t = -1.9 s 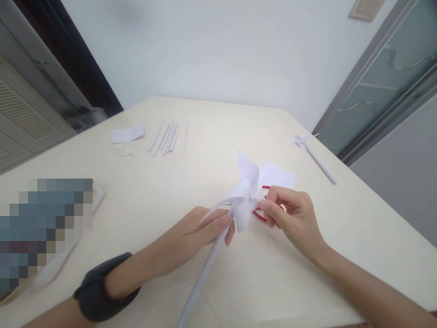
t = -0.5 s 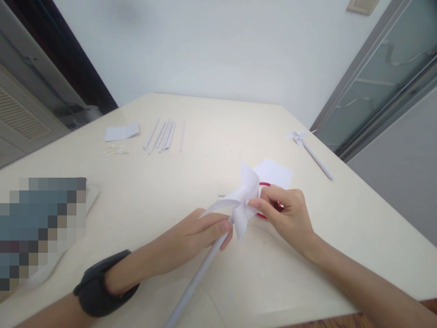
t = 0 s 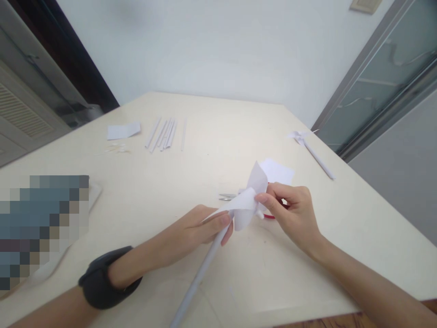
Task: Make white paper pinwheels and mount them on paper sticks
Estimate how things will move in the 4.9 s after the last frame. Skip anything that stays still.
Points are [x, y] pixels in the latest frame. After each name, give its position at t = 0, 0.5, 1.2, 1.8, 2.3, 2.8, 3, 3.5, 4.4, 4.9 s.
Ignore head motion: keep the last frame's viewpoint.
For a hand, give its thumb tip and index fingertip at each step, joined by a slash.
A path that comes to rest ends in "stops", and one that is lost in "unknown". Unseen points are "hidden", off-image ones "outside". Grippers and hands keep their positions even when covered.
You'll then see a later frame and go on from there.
white paper pinwheel head: [246, 199] [242, 191] [241, 188] [239, 191] [238, 193] [238, 191] [238, 190] [238, 192] stops
long rolled white paper stick: [200, 273] [198, 269] [181, 257] [173, 259] [169, 259] [168, 255] [170, 254] [169, 253] [167, 251] [177, 257]
left hand: [231, 216]/[222, 246] [229, 208]/[218, 233] [226, 201]/[209, 224] [226, 200]/[207, 223] [225, 200]/[207, 221] [224, 197]/[206, 222] [223, 198]/[204, 222] [225, 199]/[207, 221] [225, 202]/[207, 222] [226, 209]/[209, 225]
right hand: [255, 196]/[284, 214] [260, 183]/[257, 208] [251, 195]/[253, 205] [251, 196]/[256, 209] [250, 195]/[253, 204] [250, 196]/[250, 203] [250, 197]/[251, 201] [250, 200]/[251, 206] stops

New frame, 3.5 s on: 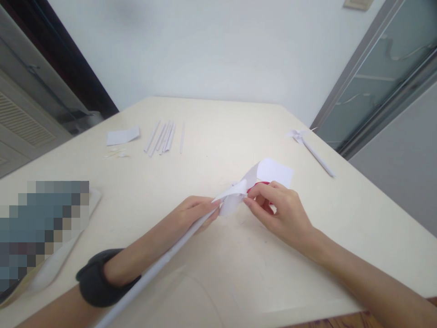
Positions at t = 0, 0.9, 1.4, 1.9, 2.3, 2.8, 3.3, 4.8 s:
white paper pinwheel head: [236, 193] [237, 194] [234, 194] [235, 200] [235, 201] [234, 204] [233, 201] [230, 208]
long rolled white paper stick: [168, 256] [167, 254] [177, 260] [173, 261] [170, 262] [176, 265] [179, 269] [182, 270]
left hand: [224, 200]/[206, 223] [223, 203]/[206, 224] [225, 211]/[209, 227] unknown
right hand: [249, 201]/[251, 207] [249, 198]/[251, 204] [247, 201]/[249, 206] [247, 204]/[247, 209] [247, 205]/[246, 209] [246, 205]/[244, 208] [244, 205]/[245, 208] [238, 210]/[251, 213]

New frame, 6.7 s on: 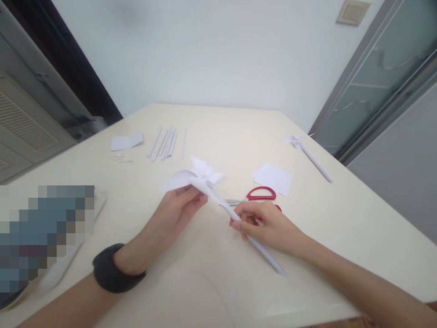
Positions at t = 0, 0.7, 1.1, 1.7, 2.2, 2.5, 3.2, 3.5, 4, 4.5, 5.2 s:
white paper pinwheel head: [198, 178] [260, 189] [260, 189] [260, 189] [260, 189] [260, 189] [280, 183] [301, 203] stops
long rolled white paper stick: [241, 223] [241, 223] [239, 225] [223, 204] [204, 192] [196, 180] [175, 150] [161, 139] [184, 145] [197, 150] [92, 233]
red-handled scissors: [253, 200] [253, 200] [253, 200] [253, 200] [253, 200] [250, 203] [248, 206] [248, 209] [250, 218] [247, 225] [255, 206]
left hand: [204, 188]/[204, 192] [206, 185]/[208, 189] [209, 186]/[215, 186] [186, 174]/[193, 171] [223, 207]/[227, 213] [208, 186]/[214, 196] [197, 179]/[205, 177] [192, 176]/[201, 174] [196, 178]/[197, 198] [205, 185]/[210, 202] [197, 183]/[207, 177]
right hand: [233, 226]/[233, 229] [234, 225]/[234, 229] [233, 227]/[233, 234] [238, 232]/[232, 233] [239, 220]/[230, 225] [257, 205]/[252, 202] [252, 213]/[253, 205] [248, 217]/[251, 210] [245, 228]/[257, 221] [234, 236]/[255, 224] [242, 212]/[260, 211]

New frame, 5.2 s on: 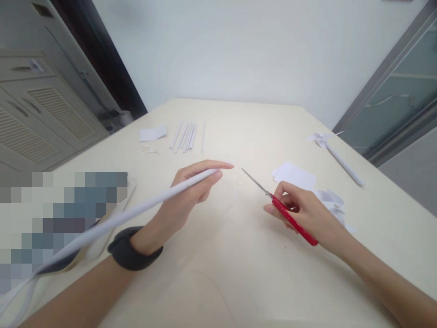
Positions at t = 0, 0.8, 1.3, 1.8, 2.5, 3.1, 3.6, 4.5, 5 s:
long rolled white paper stick: [130, 214] [207, 225] [200, 223] [202, 219] [200, 221] [193, 220] [191, 230] stops
red-handled scissors: [279, 204] [277, 204] [275, 208] [277, 208] [276, 209] [276, 215] [275, 216] stops
left hand: [221, 176]/[230, 170] [225, 177]/[232, 176] [230, 183]/[230, 172] [229, 183]/[229, 175] [232, 185]/[232, 179] [217, 170]/[217, 184] [224, 180]/[220, 191] [229, 185]/[220, 193] [228, 184]/[221, 194]
right hand: [264, 208]/[282, 210] [266, 209]/[281, 208] [264, 215]/[283, 212] [264, 215]/[285, 214] [266, 215]/[283, 214] [267, 226]/[284, 216] [256, 227]/[281, 220] [254, 235]/[284, 224] [255, 235]/[286, 224]

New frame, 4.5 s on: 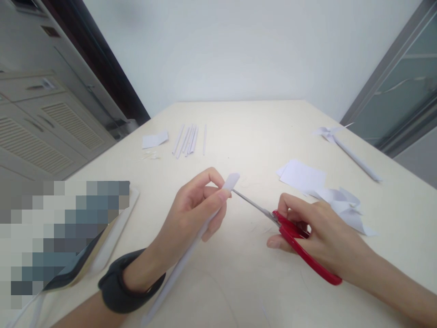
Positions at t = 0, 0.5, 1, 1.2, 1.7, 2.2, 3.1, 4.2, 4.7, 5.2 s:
long rolled white paper stick: [193, 246] [194, 246] [195, 244] [193, 242] [190, 236] [195, 243] [195, 240] [195, 236] [197, 239] [197, 239]
red-handled scissors: [285, 227] [283, 224] [285, 224] [283, 222] [285, 218] [289, 221] [286, 227] [287, 231] [279, 227] [279, 224]
left hand: [232, 190]/[223, 200] [230, 189]/[223, 201] [224, 184]/[220, 203] [221, 183]/[215, 204] [207, 167]/[215, 183] [228, 186]/[229, 206] [221, 188]/[223, 217] [219, 183]/[221, 211] [228, 191]/[226, 219] [229, 191]/[225, 219]
right hand: [262, 243]/[294, 229] [263, 243]/[296, 229] [265, 240]/[299, 227] [264, 237]/[297, 225] [270, 222]/[296, 220] [271, 231]/[302, 223] [263, 253]/[294, 229] [275, 252]/[272, 242] [263, 242]/[296, 243] [267, 238]/[298, 240]

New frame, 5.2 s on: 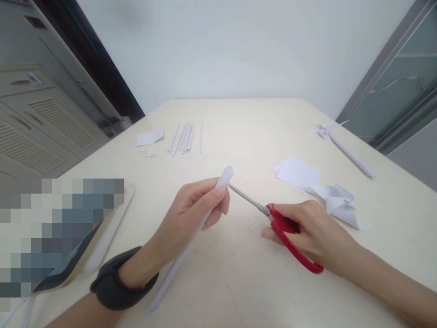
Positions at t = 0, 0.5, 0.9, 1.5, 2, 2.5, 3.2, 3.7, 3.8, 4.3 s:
white paper pinwheel head: [337, 201] [337, 201] [337, 201] [337, 201] [337, 201] [338, 200] [322, 183] [265, 217] [261, 220] [254, 227]
long rolled white paper stick: [193, 236] [193, 236] [175, 223] [194, 234] [200, 228] [204, 231] [206, 238] [219, 255] [218, 259] [215, 253]
red-handled scissors: [275, 220] [274, 217] [273, 216] [256, 215] [261, 214] stops
left hand: [225, 187]/[221, 216] [225, 188]/[220, 217] [197, 167]/[193, 195] [221, 182]/[218, 214] [223, 185]/[223, 213] [229, 187]/[226, 217] [235, 186]/[234, 210] [237, 184]/[247, 211] [240, 187]/[251, 209] [254, 206]/[264, 217]
right hand: [263, 234]/[293, 236] [262, 233]/[293, 233] [267, 225]/[291, 229] [270, 218]/[257, 212] [363, 181]/[363, 187] [353, 202]/[357, 203] [337, 174]/[338, 179] [308, 215]/[297, 224] [305, 223]/[289, 232] [306, 240]/[285, 241]

